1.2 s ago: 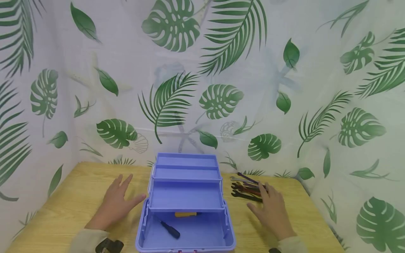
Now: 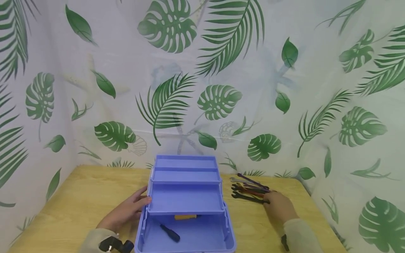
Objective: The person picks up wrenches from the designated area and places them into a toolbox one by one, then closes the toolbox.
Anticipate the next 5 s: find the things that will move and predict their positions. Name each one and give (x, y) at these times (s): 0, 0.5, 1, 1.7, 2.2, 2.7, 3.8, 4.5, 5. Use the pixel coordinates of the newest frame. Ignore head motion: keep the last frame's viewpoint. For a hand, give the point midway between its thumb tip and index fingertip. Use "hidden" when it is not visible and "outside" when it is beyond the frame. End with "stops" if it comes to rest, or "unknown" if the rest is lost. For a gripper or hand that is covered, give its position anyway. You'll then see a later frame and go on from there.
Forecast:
right hand: (264, 198) (264, 198) (264, 197) (263, 198) (264, 200) (264, 202) (262, 205) (258, 206) (258, 207)

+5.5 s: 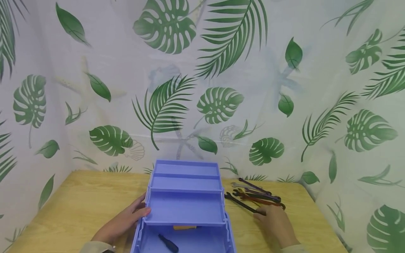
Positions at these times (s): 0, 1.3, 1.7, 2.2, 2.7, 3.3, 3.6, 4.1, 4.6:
black combination wrench: (244, 205) (244, 205) (244, 204) (244, 199) (246, 187) (243, 184) (237, 187) (229, 196) (225, 203)
right hand: (256, 208) (255, 209) (255, 207) (254, 200) (259, 191) (257, 189) (251, 189) (244, 196) (241, 200)

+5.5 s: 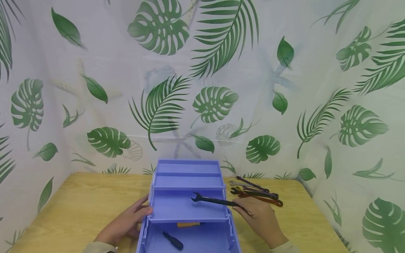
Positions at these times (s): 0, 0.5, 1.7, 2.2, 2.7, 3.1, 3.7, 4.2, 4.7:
black combination wrench: (221, 202) (214, 206) (191, 211) (191, 213) (193, 216) stops
right hand: (237, 198) (230, 200) (211, 204) (210, 206) (229, 195) (239, 191) stops

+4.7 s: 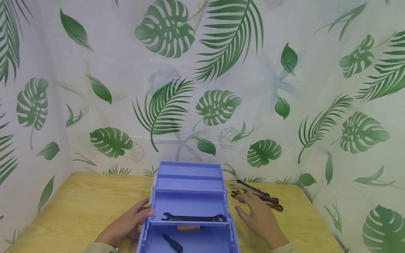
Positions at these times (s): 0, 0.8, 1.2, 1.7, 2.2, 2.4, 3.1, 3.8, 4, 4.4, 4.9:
red combination wrench: (273, 206) (273, 206) (273, 206) (257, 204) (257, 204) (256, 206) (247, 201) (243, 196) stops
right hand: (239, 196) (248, 191) (268, 197) (276, 198) (277, 200) (276, 203) (264, 202) (258, 201) (258, 201) (257, 203) (257, 206)

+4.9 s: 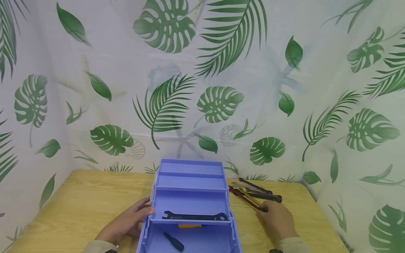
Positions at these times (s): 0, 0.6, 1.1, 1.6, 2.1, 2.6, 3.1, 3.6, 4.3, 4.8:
red combination wrench: (246, 199) (245, 200) (244, 199) (246, 191) (247, 181) (241, 180) (230, 185) (221, 195) (218, 200) (217, 201)
right hand: (259, 204) (256, 206) (255, 203) (259, 193) (259, 184) (254, 183) (246, 186) (240, 192) (236, 195) (235, 196)

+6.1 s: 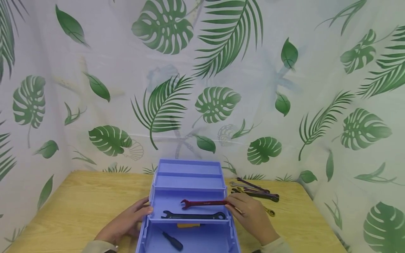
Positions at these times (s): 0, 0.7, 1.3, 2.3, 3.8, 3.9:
red combination wrench: (210, 203) (195, 206) (194, 206) stops
right hand: (229, 197) (216, 200) (214, 202) (215, 199) (244, 190) (244, 190)

